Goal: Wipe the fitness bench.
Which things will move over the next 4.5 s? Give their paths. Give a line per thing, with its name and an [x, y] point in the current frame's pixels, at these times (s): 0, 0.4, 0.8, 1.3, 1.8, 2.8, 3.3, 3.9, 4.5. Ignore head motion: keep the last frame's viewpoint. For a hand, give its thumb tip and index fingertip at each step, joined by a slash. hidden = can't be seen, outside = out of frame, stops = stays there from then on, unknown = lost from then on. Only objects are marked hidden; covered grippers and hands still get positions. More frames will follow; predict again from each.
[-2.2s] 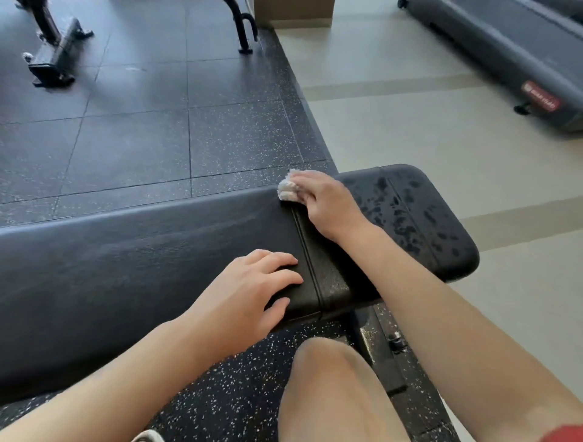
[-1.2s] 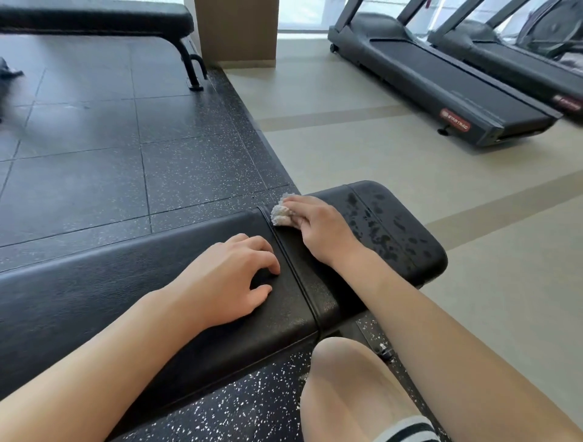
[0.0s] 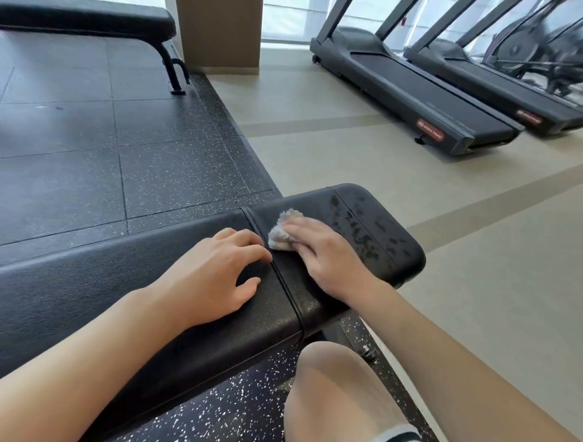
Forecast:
small white cleaning cloth: [285, 231] [284, 192] [226, 213] [301, 236] [348, 221] [343, 260] [386, 232] [341, 237] [329, 216]
left hand: [261, 280]/[273, 262] [232, 257]/[242, 249] [199, 242]/[210, 243] [274, 279]/[289, 264] [284, 290]/[297, 279] [294, 281]/[303, 276] [297, 280]/[304, 275] stops
right hand: [297, 244]/[282, 229] [297, 198]/[290, 201] [245, 216]/[233, 216] [314, 248]/[299, 235] [357, 233]/[346, 222] [356, 273]/[347, 255] [390, 236]/[387, 219] [350, 232]/[346, 229] [329, 222]/[326, 224]

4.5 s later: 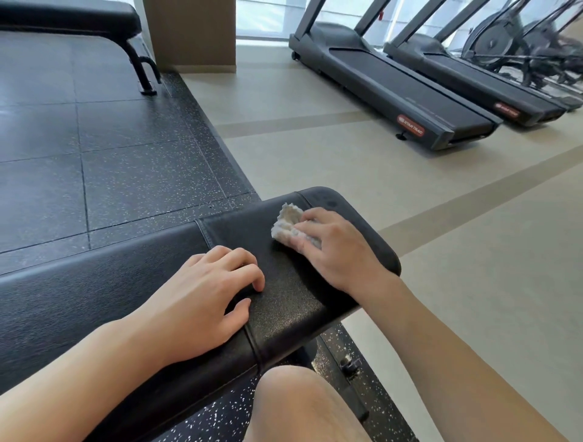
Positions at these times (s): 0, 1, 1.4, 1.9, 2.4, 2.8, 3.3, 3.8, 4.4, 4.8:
small white cleaning cloth: [291, 226] [287, 207] [301, 265] [308, 195] [342, 240] [334, 202] [381, 258] [307, 190] [295, 207] [267, 252]
left hand: [250, 302]/[260, 293] [251, 300]/[260, 293] [250, 299]/[260, 292] [251, 298]/[259, 292] [254, 296]/[267, 282] [256, 297]/[269, 285] [259, 299]/[271, 286] [258, 298]/[272, 283] [257, 300]/[273, 282] [235, 292]/[250, 280]
right hand: [289, 235]/[290, 235] [280, 210]/[285, 201] [304, 274]/[297, 257] [310, 196]/[306, 189] [348, 248]/[337, 235] [340, 207]/[331, 198] [385, 268]/[375, 254] [310, 191]/[304, 186] [295, 212]/[296, 207] [273, 262]/[267, 248]

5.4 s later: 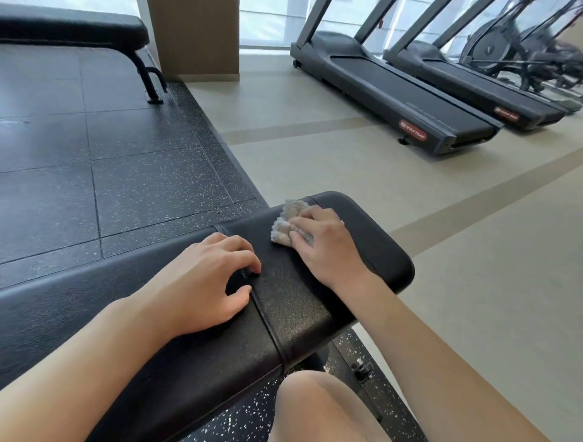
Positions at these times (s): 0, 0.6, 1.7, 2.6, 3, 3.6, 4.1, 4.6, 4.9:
small white cleaning cloth: [289, 224] [275, 213] [303, 245] [257, 221] [241, 237] [142, 309] [170, 284] [270, 208] [267, 269]
left hand: [251, 286]/[261, 275] [248, 284]/[258, 275] [230, 273]/[240, 266] [195, 271]/[205, 259] [150, 275]/[161, 263] [119, 284]/[132, 268] [148, 271]/[164, 264] [209, 278]/[222, 267] [212, 282]/[225, 271]
right hand: [293, 235]/[288, 228] [279, 216]/[274, 209] [299, 255]/[295, 246] [266, 223]/[264, 219] [252, 244]/[243, 229] [165, 319]/[151, 304] [187, 294]/[176, 281] [283, 212]/[276, 207] [276, 283]/[268, 271]

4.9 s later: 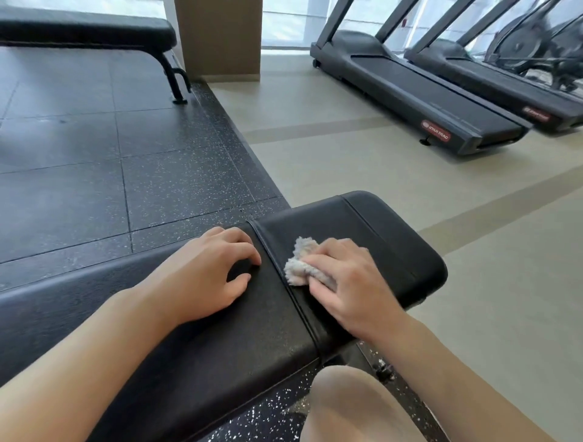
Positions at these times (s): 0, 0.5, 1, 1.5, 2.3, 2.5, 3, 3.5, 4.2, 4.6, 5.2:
small white cleaning cloth: [303, 264] [352, 224] [402, 239] [377, 258] [231, 237] [179, 257] [46, 353] [208, 243] outside hidden hidden
left hand: [250, 275]/[262, 266] [252, 272]/[261, 264] [283, 296]/[298, 277] [286, 300]/[299, 283] [185, 271]/[197, 256] [147, 290]/[161, 269] outside/[7, 333] [139, 298]/[152, 278] outside unknown
right hand: [312, 278]/[303, 267] [353, 231]/[352, 226] [404, 251]/[399, 244] [380, 274]/[372, 255] [239, 244]/[233, 237] [187, 263]/[182, 258] [53, 375]/[42, 367] [214, 251]/[205, 239] outside unknown

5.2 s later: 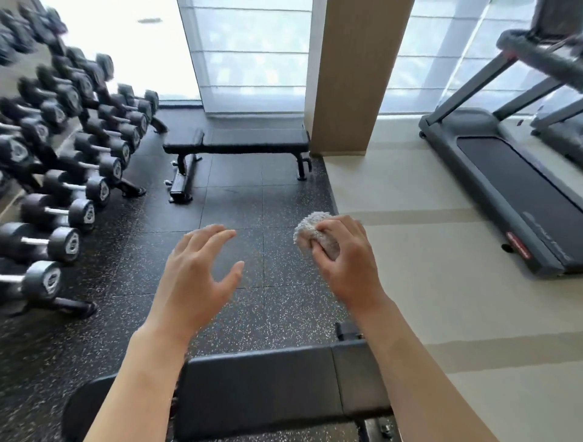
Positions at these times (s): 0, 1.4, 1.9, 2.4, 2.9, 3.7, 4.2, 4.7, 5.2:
small white cleaning cloth: [315, 233] hidden hidden outside outside outside outside outside outside

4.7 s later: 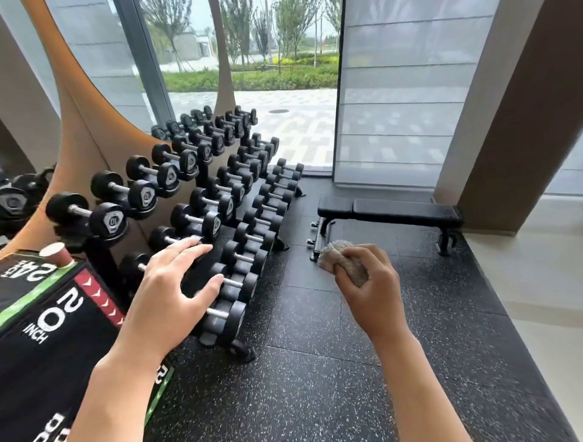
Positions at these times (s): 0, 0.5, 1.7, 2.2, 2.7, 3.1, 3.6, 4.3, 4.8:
small white cleaning cloth: [340, 260] [292, 238] [257, 201] [308, 171] [318, 158] [316, 140] [326, 135] [348, 123] [347, 118]
left hand: [217, 280]/[211, 248] [193, 240]/[191, 215] [192, 205]/[198, 191] [251, 177]/[252, 170] [277, 159]/[277, 154] [283, 146]/[283, 136] [298, 140]/[298, 132] [323, 123]/[320, 121] [322, 119]/[321, 113]
right hand: [337, 270]/[341, 255] [288, 249]/[293, 236] [254, 211]/[258, 199] [305, 178]/[310, 169] [317, 163]/[320, 156] [314, 145]/[317, 139] [325, 138]/[328, 133] [347, 126]/[350, 122] [346, 120]/[348, 116]

